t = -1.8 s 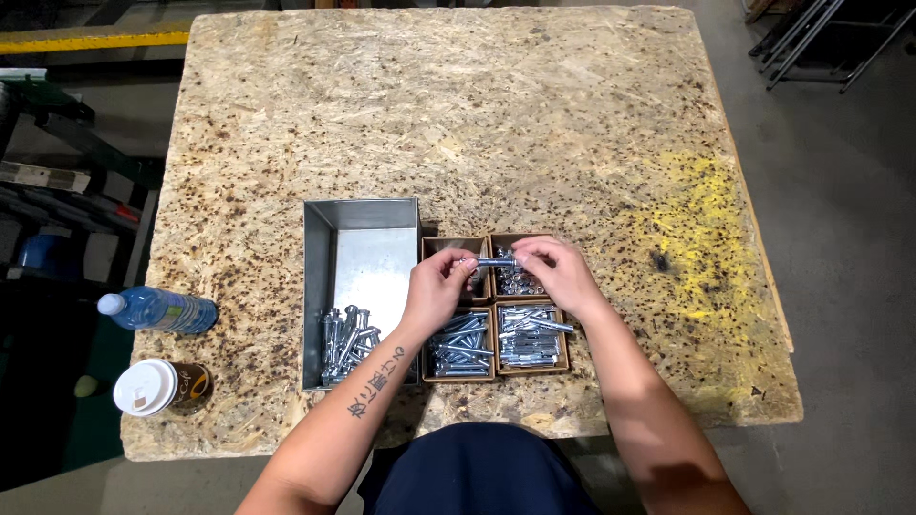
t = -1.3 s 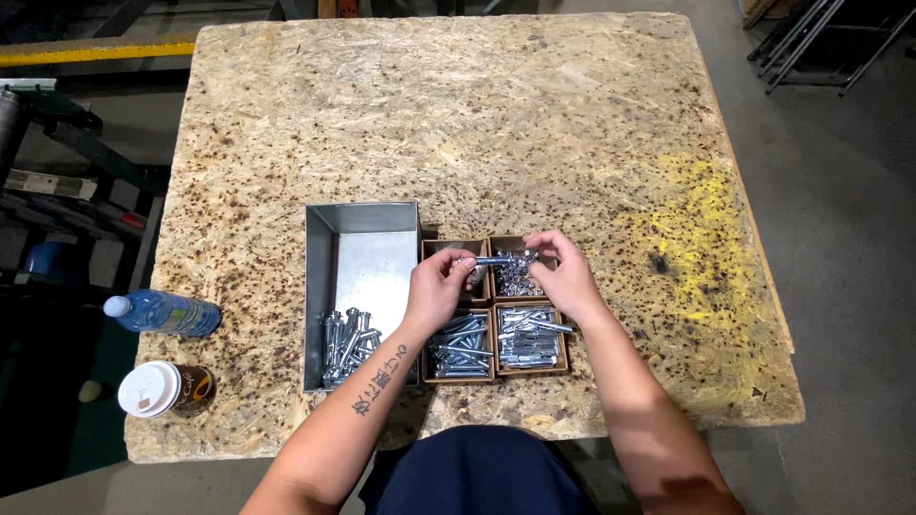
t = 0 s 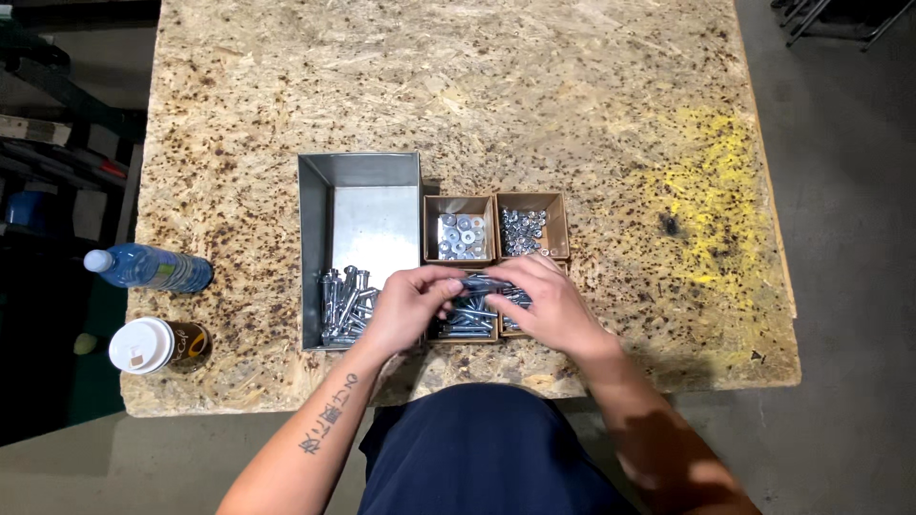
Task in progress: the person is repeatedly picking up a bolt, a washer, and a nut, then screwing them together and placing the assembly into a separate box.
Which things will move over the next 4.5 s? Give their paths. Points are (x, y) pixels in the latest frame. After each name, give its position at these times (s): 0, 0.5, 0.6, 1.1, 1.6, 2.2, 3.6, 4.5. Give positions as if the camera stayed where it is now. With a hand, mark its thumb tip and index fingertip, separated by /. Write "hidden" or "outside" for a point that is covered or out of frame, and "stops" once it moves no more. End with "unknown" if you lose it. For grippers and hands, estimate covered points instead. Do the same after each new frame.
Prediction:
steel sleeve anchor bolt: hidden hidden hidden hidden (415, 250) (491, 228) (495, 219) (496, 278)
left hand: (457, 283)/(459, 272) (443, 332)/(446, 326) (440, 329)/(444, 319) (403, 328)/(389, 325) (428, 260)/(427, 259) (472, 231)/(472, 222) (473, 220)/(475, 215) (486, 288)/(483, 272)
right hand: (491, 298)/(489, 274) (544, 317)/(544, 293) (544, 318)/(547, 291) (550, 301)/(554, 277) (510, 278)/(506, 270) (524, 224)/(516, 244) (533, 210)/(522, 222) (511, 286)/(507, 273)

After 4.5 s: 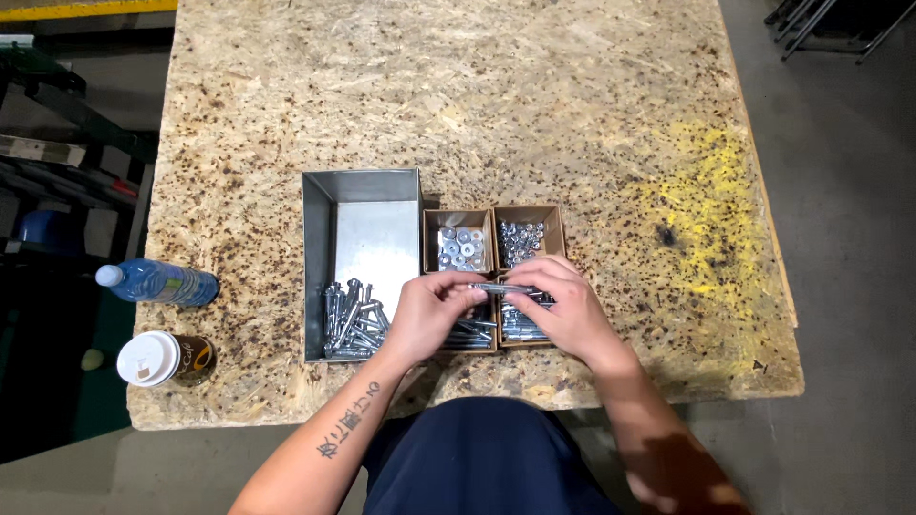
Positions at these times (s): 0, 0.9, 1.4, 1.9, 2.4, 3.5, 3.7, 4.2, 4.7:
steel sleeve anchor bolt: hidden hidden (408, 266) (491, 233) (491, 223) (498, 232) (491, 232) (429, 241) (494, 300)
left hand: (485, 298)/(482, 282) (389, 326)/(375, 330) (402, 283)/(395, 285) (481, 246)/(477, 234) (480, 230)/(479, 222) (487, 236)/(486, 228) (484, 236)/(483, 227) (430, 249)/(425, 240) (481, 301)/(484, 289)
right hand: (510, 295)/(506, 283) (557, 299)/(560, 276) (540, 288)/(535, 279) (520, 220)/(513, 249) (525, 241)/(523, 220) (533, 224)/(525, 226) (541, 216)/(532, 221) (541, 248)/(539, 240) (506, 310)/(504, 294)

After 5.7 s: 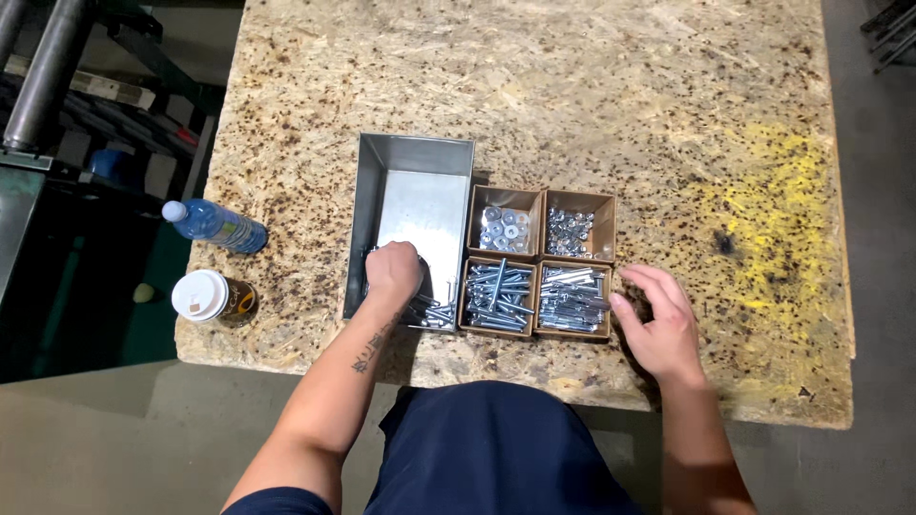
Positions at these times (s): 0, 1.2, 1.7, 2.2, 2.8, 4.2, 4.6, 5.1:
steel sleeve anchor bolt: hidden (543, 214) (554, 215) (554, 219) (485, 215) hidden hidden hidden
left hand: (407, 267)/(404, 270) (527, 217)/(526, 213) (538, 212)/(536, 209) (539, 216)/(539, 211) (484, 219)/(477, 211) (487, 278)/(486, 272) (406, 280)/(394, 285) (441, 230)/(439, 233)
right hand: (615, 298)/(623, 276) (571, 219)/(566, 221) (588, 228)/(587, 207) (595, 211)/(582, 217) (619, 237)/(617, 228) (587, 319)/(589, 304) (597, 312)/(600, 302) (560, 287)/(556, 279)

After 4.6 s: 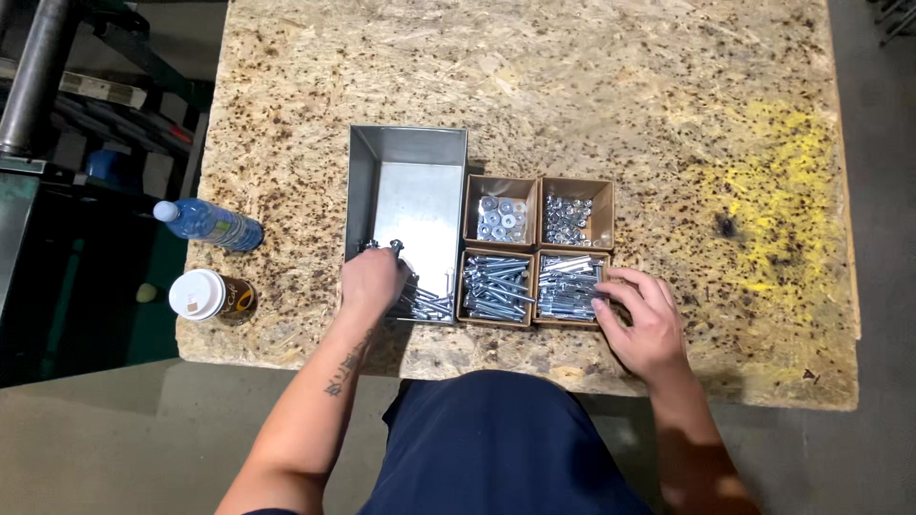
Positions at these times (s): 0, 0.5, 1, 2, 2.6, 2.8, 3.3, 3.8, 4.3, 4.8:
steel sleeve anchor bolt: hidden (454, 225) (534, 205) (517, 191) (537, 242) (539, 254) (512, 286) stops
steel sleeve anchor bolt: hidden hidden hidden hidden hidden hidden hidden hidden (457, 224) (530, 209)
left hand: (402, 273)/(390, 278) (433, 221)/(431, 225) (511, 201)/(516, 199) (492, 185)/(500, 184) (519, 237)/(521, 233) (517, 251)/(525, 243) (477, 277)/(476, 259) (417, 269)/(413, 269) (441, 229)/(445, 227) (514, 217)/(518, 208)
right hand: (594, 300)/(597, 289) (556, 275)/(552, 268) (573, 206)/(568, 231) (605, 210)/(616, 181) (554, 252)/(554, 227) (565, 266)/(561, 259) (594, 262)/(599, 241) (593, 265)/(596, 247) (566, 253)/(562, 246) (573, 226)/(574, 199)

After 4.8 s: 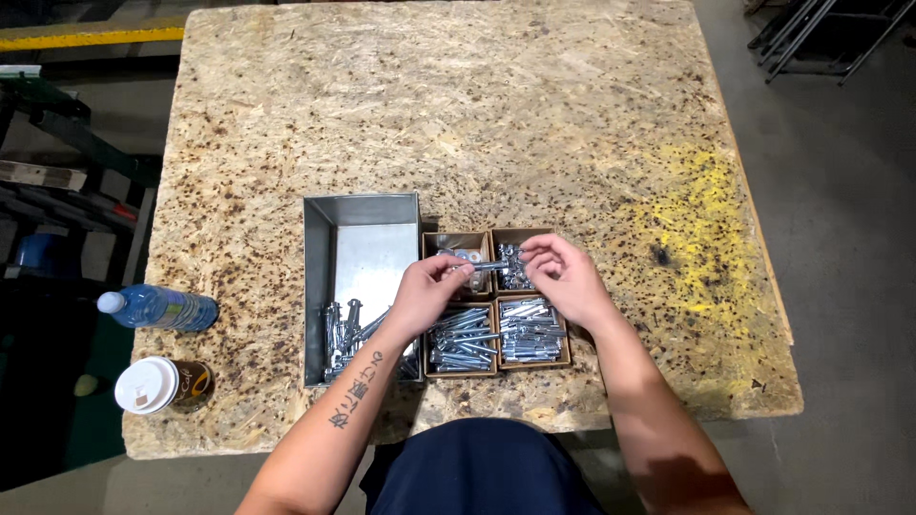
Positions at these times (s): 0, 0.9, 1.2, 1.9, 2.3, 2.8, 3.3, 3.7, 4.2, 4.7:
steel sleeve anchor bolt: (485, 266) (464, 250) (434, 260) (475, 336) hidden hidden hidden hidden hidden hidden
left hand: (471, 275)/(474, 267) (460, 259)/(459, 252) (431, 271)/(427, 267) (458, 358)/(462, 345) (381, 317)/(375, 302) (366, 309)/(361, 303) (483, 271)/(484, 263) (490, 261)/(490, 252) stops
right hand: (526, 278)/(524, 253) (562, 257)/(562, 243) (558, 284)/(557, 272) (550, 326)/(549, 307) (557, 326)/(558, 310) (545, 323)/(543, 314) (524, 253)/(517, 273) (538, 246)/(528, 250) (534, 268)/(530, 246) (542, 270)/(540, 247)

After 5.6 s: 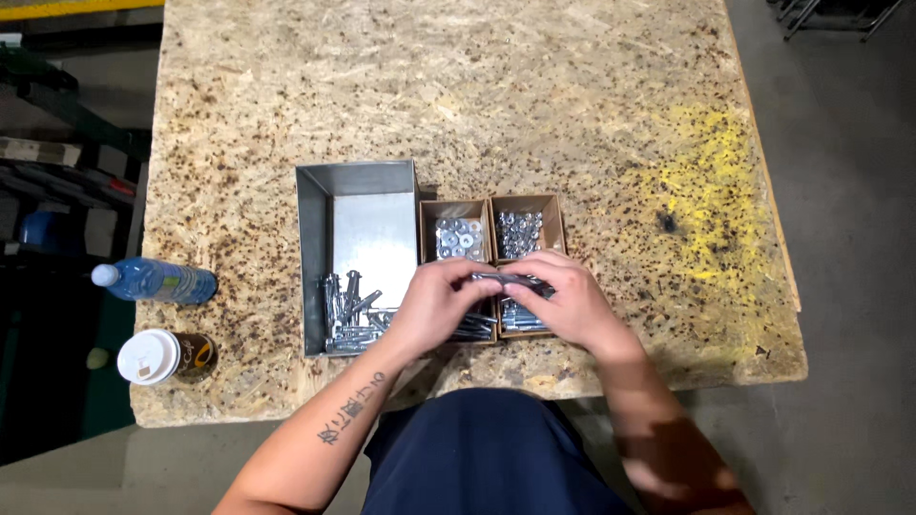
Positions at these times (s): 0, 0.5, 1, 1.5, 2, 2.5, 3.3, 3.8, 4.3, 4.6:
steel sleeve anchor bolt: hidden hidden hidden (397, 261) (485, 233) (501, 224) (462, 217) (448, 235) (473, 281) hidden
left hand: (500, 285)/(499, 271) (461, 345)/(457, 333) (372, 301)/(364, 295) (383, 270)/(380, 270) (460, 236)/(464, 231) (476, 224)/(480, 220) (442, 221)/(446, 215) (447, 243)/(443, 233) (457, 288)/(456, 277) (437, 294)/(429, 277)
right hand: (510, 284)/(504, 264) (543, 322)/(542, 306) (549, 312)/(552, 297) (540, 294)/(536, 287) (515, 254)/(515, 229) (536, 216)/(530, 222) (560, 233)/(567, 202) (513, 254)/(512, 221) (532, 293)/(532, 283) (549, 309)/(551, 284)

